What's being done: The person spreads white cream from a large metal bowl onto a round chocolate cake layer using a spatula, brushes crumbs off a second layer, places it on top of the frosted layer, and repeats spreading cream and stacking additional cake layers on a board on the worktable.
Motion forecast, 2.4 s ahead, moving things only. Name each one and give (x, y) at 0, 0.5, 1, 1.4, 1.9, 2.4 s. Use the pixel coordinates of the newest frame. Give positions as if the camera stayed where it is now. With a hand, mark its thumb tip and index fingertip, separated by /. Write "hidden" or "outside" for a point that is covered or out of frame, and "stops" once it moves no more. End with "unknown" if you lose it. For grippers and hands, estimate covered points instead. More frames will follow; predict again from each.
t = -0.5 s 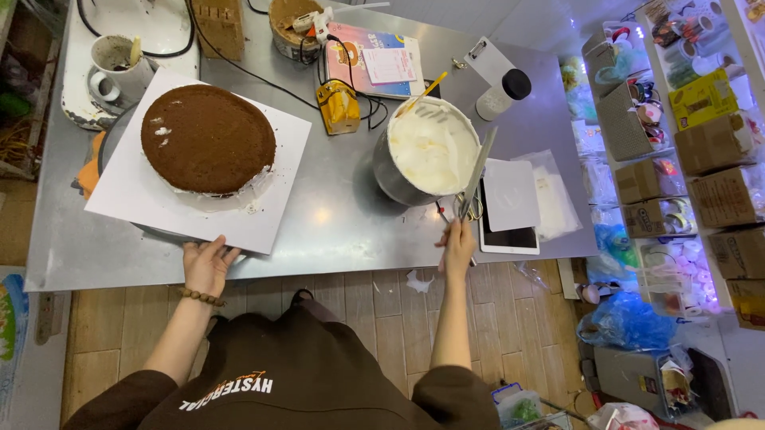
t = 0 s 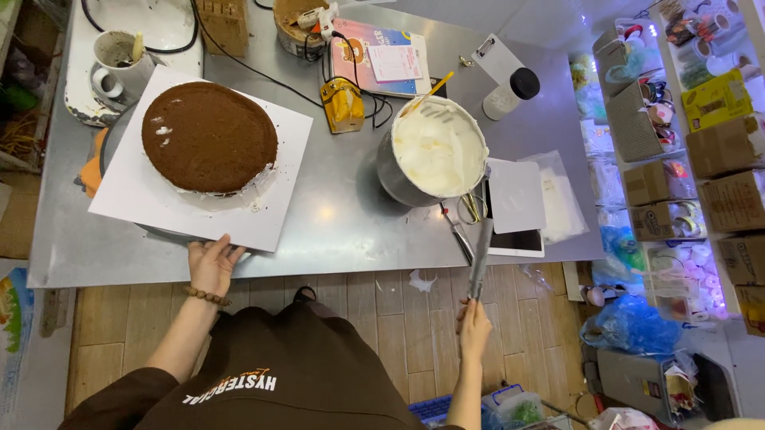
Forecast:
long metal icing spatula: (480, 260) (469, 157) (432, 153) (448, 141) (455, 134) (449, 149)
left hand: (225, 235)/(213, 233) (221, 231)/(208, 229) (225, 227)/(210, 219) (220, 228)/(205, 222) stops
right hand: (473, 297)/(462, 298) (491, 163)/(487, 160) (451, 159)/(447, 151) (468, 148)/(466, 139) (481, 145)/(478, 137) (465, 150)/(462, 146)

